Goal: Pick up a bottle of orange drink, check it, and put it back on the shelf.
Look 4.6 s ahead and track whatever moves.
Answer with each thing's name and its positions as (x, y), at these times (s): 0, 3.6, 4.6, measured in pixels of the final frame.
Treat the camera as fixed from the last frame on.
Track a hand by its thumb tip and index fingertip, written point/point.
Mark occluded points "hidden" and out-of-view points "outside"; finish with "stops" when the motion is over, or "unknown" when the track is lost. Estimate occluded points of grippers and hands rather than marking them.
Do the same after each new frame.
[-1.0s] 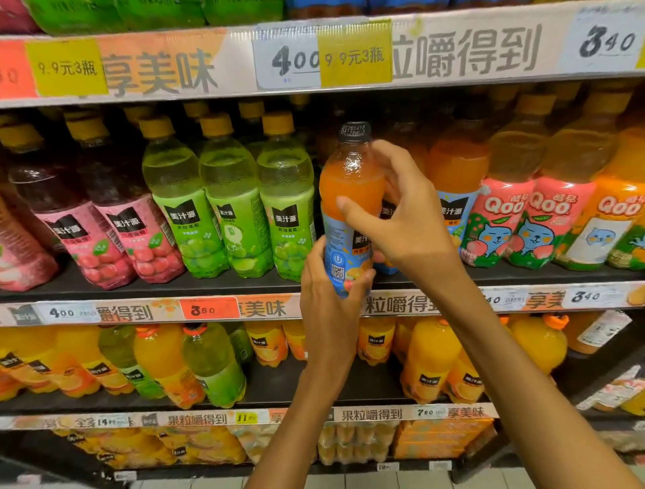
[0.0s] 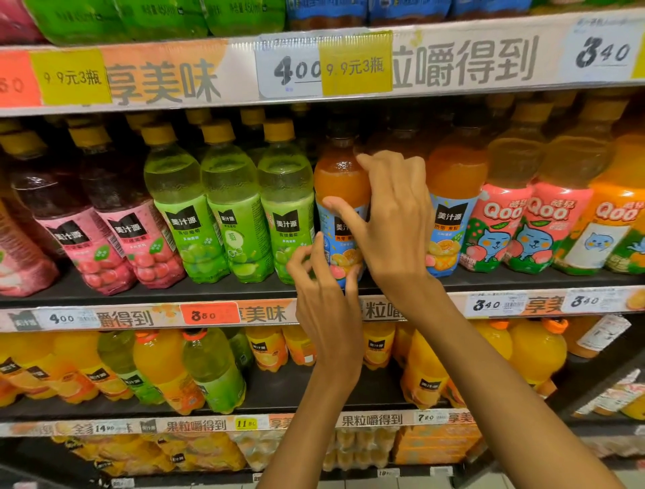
orange drink bottle with blue label: (343, 202) (361, 217) (361, 217)
orange drink bottle with blue label: hidden (516, 350) (493, 334)
left hand: (354, 267)/(319, 236) (530, 365)/(541, 371) (463, 324)/(417, 277)
right hand: (327, 195)/(364, 165) (459, 222)/(452, 251) (488, 371)/(513, 308)

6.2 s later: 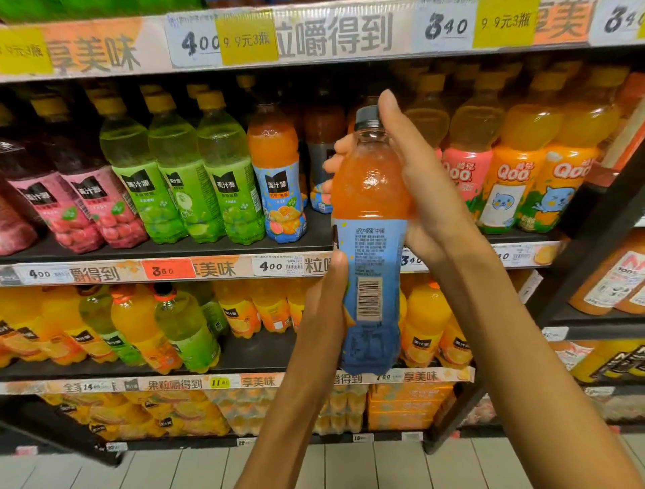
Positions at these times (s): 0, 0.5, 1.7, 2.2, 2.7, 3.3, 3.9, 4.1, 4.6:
orange drink bottle with blue label: (370, 240) (373, 243) hidden (363, 231) (362, 233) (368, 241) (369, 226) (372, 237) (363, 239)

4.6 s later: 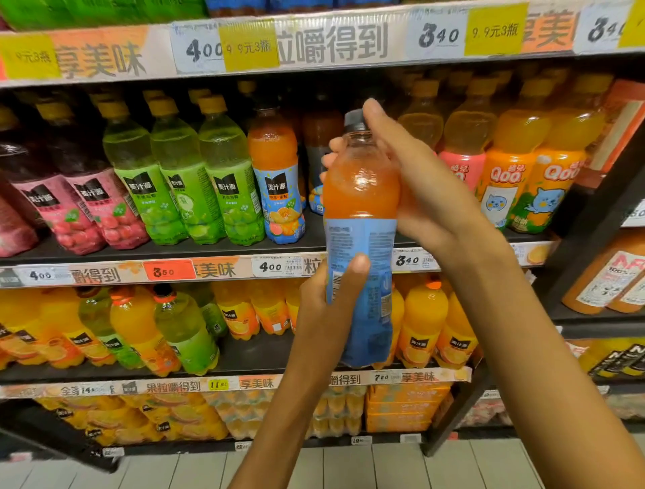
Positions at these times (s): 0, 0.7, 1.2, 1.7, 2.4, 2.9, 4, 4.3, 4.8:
orange drink bottle with blue label: (361, 237) (362, 238) (355, 251) (372, 221) (365, 247) (370, 243) (357, 212) (343, 179) (331, 174)
left hand: (374, 256)/(382, 258) (336, 247)/(400, 267) (331, 226)/(395, 231) (385, 266)/(396, 248) (370, 285)/(357, 243) (382, 308)/(374, 259) (333, 233)/(352, 246) (329, 219)/(321, 202) (346, 231)/(312, 210)
right hand: (359, 109)/(329, 149) (354, 120)/(326, 139) (345, 188)/(325, 191) (353, 126)/(339, 144) (348, 259)/(338, 216) (335, 208)/(325, 191) (349, 138)/(343, 143) (325, 134)/(337, 117) (307, 147)/(338, 118)

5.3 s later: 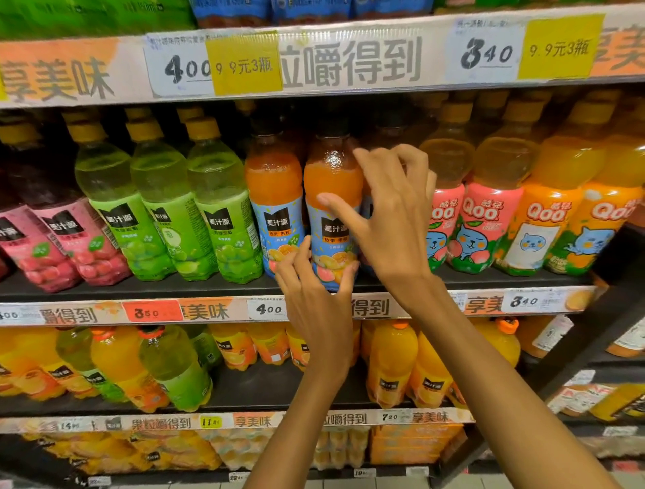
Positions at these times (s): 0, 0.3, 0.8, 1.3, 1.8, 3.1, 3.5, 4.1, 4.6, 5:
orange drink bottle with blue label: (400, 166) (400, 166) (401, 204) (430, 267) (444, 309) (480, 327) (444, 335) (452, 348) (489, 302) (473, 287)
left hand: (353, 262)/(308, 239) (355, 254)/(313, 243) (364, 269)/(329, 246) (439, 329)/(414, 286) (416, 324)/(427, 310) (470, 345)/(457, 331) (397, 327)/(467, 352) (449, 344)/(499, 335) (472, 352)/(465, 326) (448, 340)/(426, 283)
right hand: (320, 189)/(358, 157) (341, 163)/(375, 145) (377, 169)/(424, 124) (441, 136)/(416, 149) (433, 155)/(403, 186) (446, 166)/(432, 203) (432, 190)/(402, 202) (413, 234)/(391, 247) (473, 150)/(444, 163) (455, 253)/(447, 199)

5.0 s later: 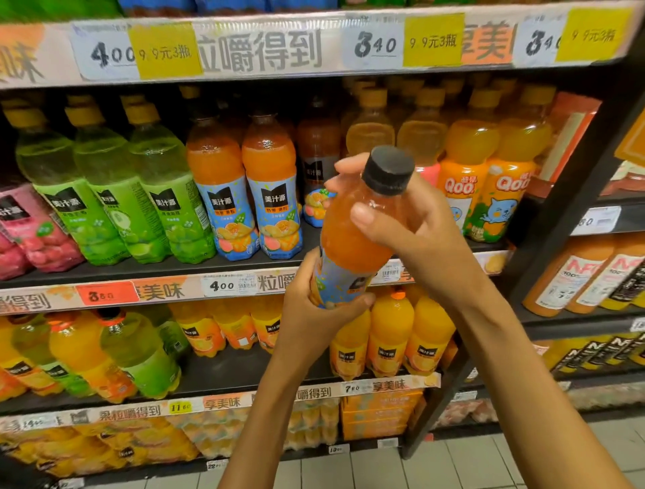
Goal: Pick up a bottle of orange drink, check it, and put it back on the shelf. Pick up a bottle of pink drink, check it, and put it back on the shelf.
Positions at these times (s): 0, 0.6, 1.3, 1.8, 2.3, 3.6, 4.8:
orange drink bottle with blue label: (358, 234) (370, 256) (376, 225) (371, 240) (365, 234) (341, 185) (324, 179)
left hand: (370, 295)/(349, 247) (404, 323)/(390, 273) (353, 255)/(371, 250) (371, 261)/(398, 271) (350, 252)/(386, 264) (354, 253)/(319, 221) (343, 229)/(308, 211)
right hand: (346, 209)/(337, 164) (338, 213)/(329, 207) (376, 122)/(350, 147) (377, 108)/(340, 137) (365, 114)/(331, 135) (349, 120)/(334, 104) (321, 168)/(344, 138)

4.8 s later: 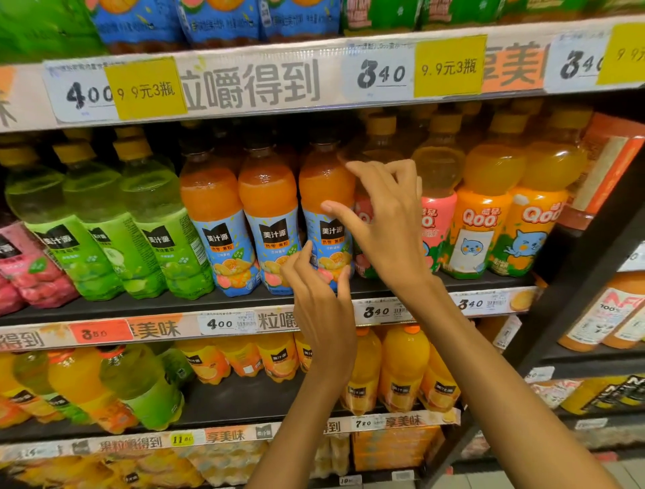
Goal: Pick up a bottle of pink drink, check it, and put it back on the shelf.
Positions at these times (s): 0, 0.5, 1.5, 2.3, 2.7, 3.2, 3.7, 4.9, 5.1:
pink-label Qoo bottle: (373, 197) (373, 197) (422, 247) (454, 328) (437, 316) (429, 304) (422, 292) (426, 287) (424, 278)
left hand: (350, 263)/(312, 245) (351, 267)/(314, 245) (455, 321)/(390, 265) (435, 339)/(482, 346) (448, 342)/(457, 335) unknown
right hand: (324, 202)/(349, 168) (375, 157)/(409, 163) (437, 185)/(414, 179) (463, 159)/(417, 197) (432, 159)/(402, 204) unknown

